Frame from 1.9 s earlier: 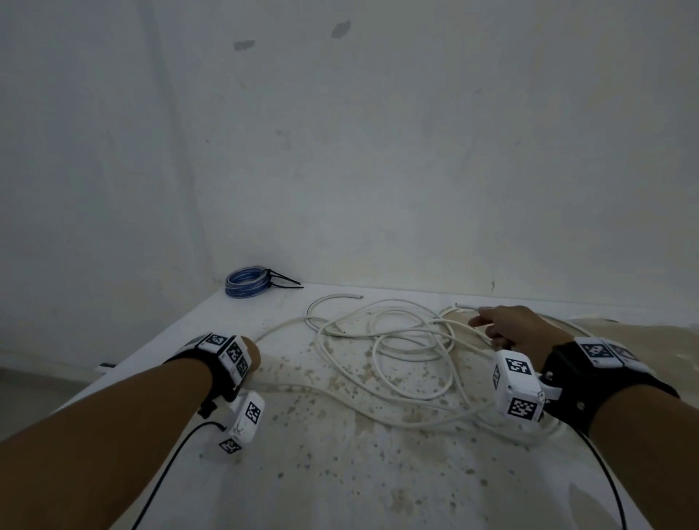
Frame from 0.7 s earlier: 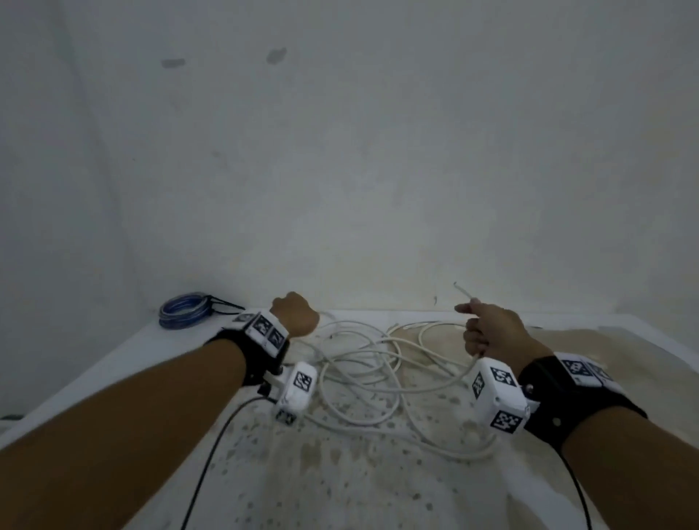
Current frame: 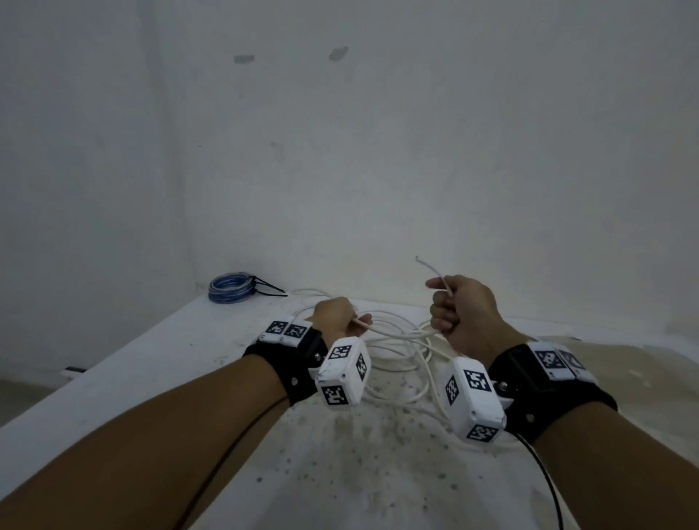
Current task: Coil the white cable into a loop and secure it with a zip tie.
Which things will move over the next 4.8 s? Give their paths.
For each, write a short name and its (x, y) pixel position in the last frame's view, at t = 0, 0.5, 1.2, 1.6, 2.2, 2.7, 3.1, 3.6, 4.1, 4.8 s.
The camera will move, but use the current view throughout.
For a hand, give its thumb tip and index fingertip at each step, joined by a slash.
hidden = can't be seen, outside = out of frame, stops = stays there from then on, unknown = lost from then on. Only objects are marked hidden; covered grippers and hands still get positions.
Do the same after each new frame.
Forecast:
white cable: (395, 352) (375, 337) (377, 335) (384, 338) (384, 336) (382, 343) (383, 342) (388, 339) (388, 344) (390, 349)
left hand: (349, 321)/(356, 313) (368, 279)/(368, 285) (360, 261)/(366, 276) (390, 258)/(398, 263) (381, 244)/(387, 257) (396, 252)/(394, 267) (394, 258)/(384, 280) (397, 244)/(397, 265) (394, 248)/(392, 272) (408, 256)/(391, 287)
right hand: (445, 285)/(429, 286) (398, 280)/(394, 289) (410, 272)/(395, 279) (409, 271)/(409, 256) (407, 258)/(390, 267) (406, 269)/(398, 276) (404, 260)/(414, 277) (403, 260)/(394, 280) (409, 270)/(392, 283) (396, 278)/(392, 295)

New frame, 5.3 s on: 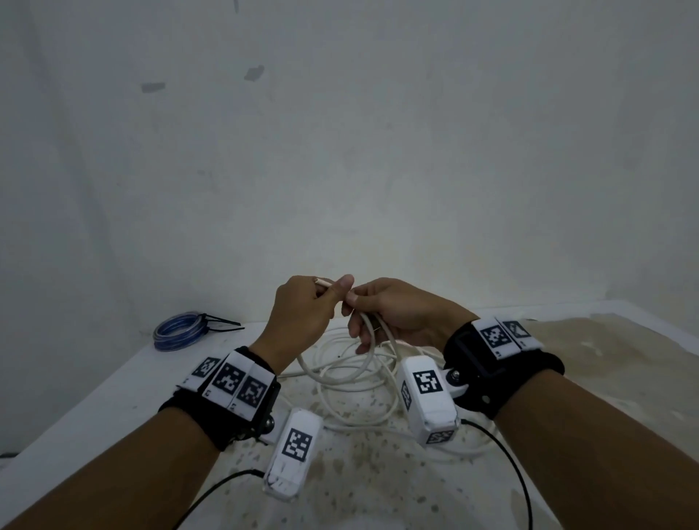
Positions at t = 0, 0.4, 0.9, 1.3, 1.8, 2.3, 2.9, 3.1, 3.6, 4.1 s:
white cable: (352, 377) (381, 323) (400, 294) (380, 302) (358, 318) (349, 333) (341, 346) (340, 350) (346, 347) (347, 358)
left hand: (351, 273)/(345, 310) (362, 320)/(386, 386) (367, 281)/(382, 278) (343, 256)/(356, 253) (317, 252)/(337, 259) (328, 241)/(339, 248) (346, 254)/(334, 286) (340, 254)/(339, 284) (340, 244)/(335, 278) (353, 258)/(351, 282)
right hand: (344, 294)/(344, 314) (398, 225)/(388, 238) (440, 235)/(430, 246) (412, 251)/(404, 263) (379, 267)/(376, 279) (364, 270)/(363, 287) (348, 279)/(350, 297) (373, 251)/(371, 290) (360, 263)/(358, 283) (358, 267)/(359, 290)

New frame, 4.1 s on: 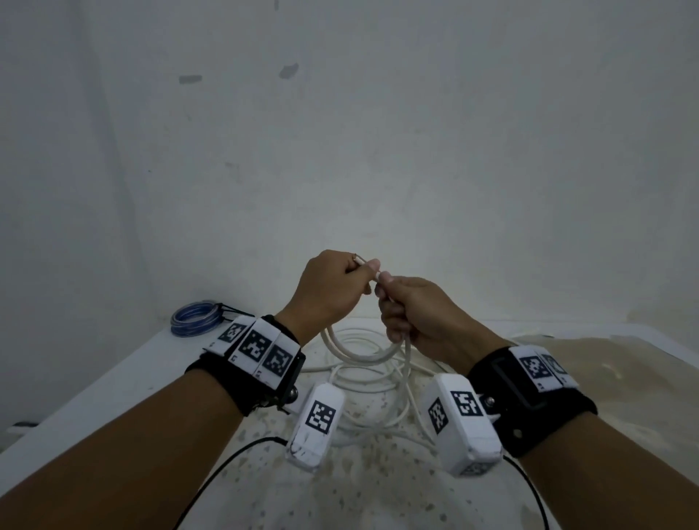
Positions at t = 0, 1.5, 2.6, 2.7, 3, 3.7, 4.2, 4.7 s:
white cable: (366, 358) (363, 324) (362, 341) (361, 342) (363, 349) (362, 352) (379, 326) (371, 332)
left hand: (378, 260)/(374, 283) (334, 254)/(352, 262) (347, 268)/(356, 242) (346, 266)/(359, 247) (346, 273)/(366, 265) (332, 254)/(353, 266) (334, 289)/(347, 294) (336, 268)/(350, 273)
right hand: (382, 269)/(383, 292) (391, 273)/(383, 287) (382, 277)/(379, 293) (384, 272)/(376, 294) (392, 273)/(376, 295) (392, 271)/(381, 295) (425, 269)/(409, 282) (412, 274)/(394, 290)

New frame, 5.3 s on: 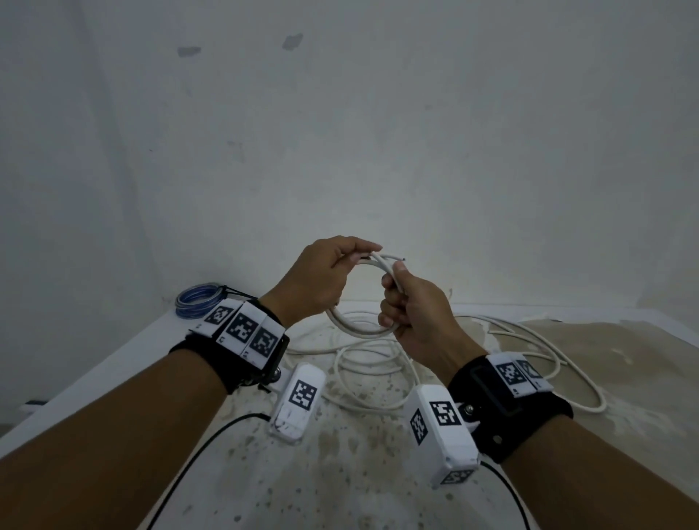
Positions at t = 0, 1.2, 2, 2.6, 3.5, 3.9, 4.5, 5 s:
white cable: (364, 331) (376, 346) (420, 369) (556, 400) (593, 432) (583, 427) (471, 375) (348, 332)
black zip tie: hidden hidden outside outside outside outside (522, 315) (355, 297)
left hand: (353, 248)/(375, 247) (376, 259)/(376, 273) (435, 303)/(427, 308) (557, 345)/(550, 355) (607, 373)/(604, 384) (595, 373)/(589, 380) (471, 321)/(466, 331) (351, 286)/(348, 294)
right hand: (398, 262)/(386, 285) (399, 273)/(391, 294) (445, 307)/(439, 330) (635, 376)/(643, 407) outside outside (526, 317)/(518, 305) (353, 272)/(358, 277)

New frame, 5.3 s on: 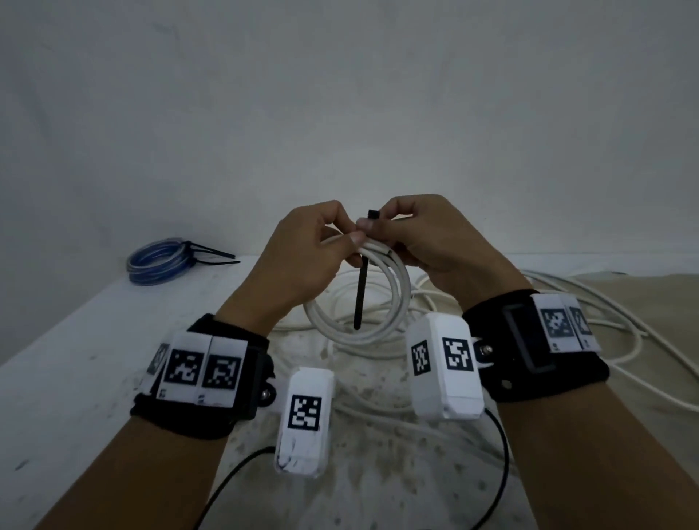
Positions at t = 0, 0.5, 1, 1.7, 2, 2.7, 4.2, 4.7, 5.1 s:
white cable: (358, 301) (356, 290) (348, 279) (349, 280) (335, 281) (336, 294) (357, 301) (378, 313) (371, 310)
black zip tie: (364, 268) (369, 237) (362, 227) (364, 228) (339, 232) (352, 251) (373, 255) (387, 261) (383, 253)
left hand: (362, 233)/(356, 245) (351, 223)/(348, 236) (337, 212)/(337, 224) (335, 209)/(349, 211) (319, 217)/(332, 221) (325, 235)/(339, 238) (359, 235)/(376, 240) (376, 248)/(388, 253) (369, 243)/(384, 248)
right hand: (355, 225)/(373, 233) (357, 221)/(349, 243) (354, 225)/(347, 227) (344, 223)/(347, 223) (358, 247)/(343, 224) (348, 221)/(337, 219) (361, 227)/(360, 232) (374, 225)/(378, 236) (379, 225)/(378, 235)

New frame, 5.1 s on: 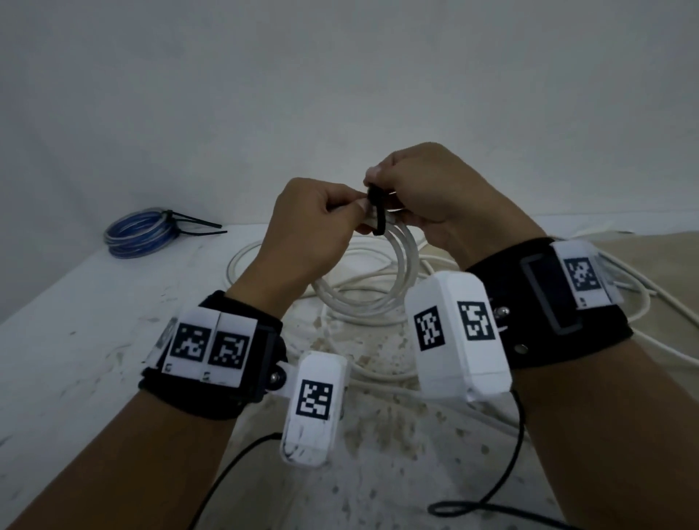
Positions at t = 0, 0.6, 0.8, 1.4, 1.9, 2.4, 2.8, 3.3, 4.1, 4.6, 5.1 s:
white cable: (366, 273) (372, 267) (374, 265) (383, 266) (375, 263) (383, 262) (374, 264) (370, 262) (359, 267) (323, 237) (189, 206)
black zip tie: (378, 210) (367, 190) (383, 178) (392, 190) (382, 169) (392, 178) (386, 196) (383, 176) (376, 199) (324, 182) (215, 152)
left hand: (362, 200)/(379, 205) (361, 194)/(378, 203) (361, 194)/(380, 197) (374, 193)/(389, 205) (363, 188)/(380, 199) (369, 182)/(386, 191) (372, 188)/(385, 186) (363, 182)/(375, 191) (358, 190)/(371, 199) (307, 160)/(325, 173) (119, 190)/(151, 198)
right hand: (373, 179)/(372, 192) (350, 168)/(355, 184) (368, 150)/(374, 175) (380, 170)/(386, 193) (365, 167)/(379, 192) (376, 171)/(382, 197) (377, 195)/(370, 205) (372, 181)/(376, 201) (377, 206)/(363, 210) (317, 155)/(317, 196) (220, 124)/(214, 172)

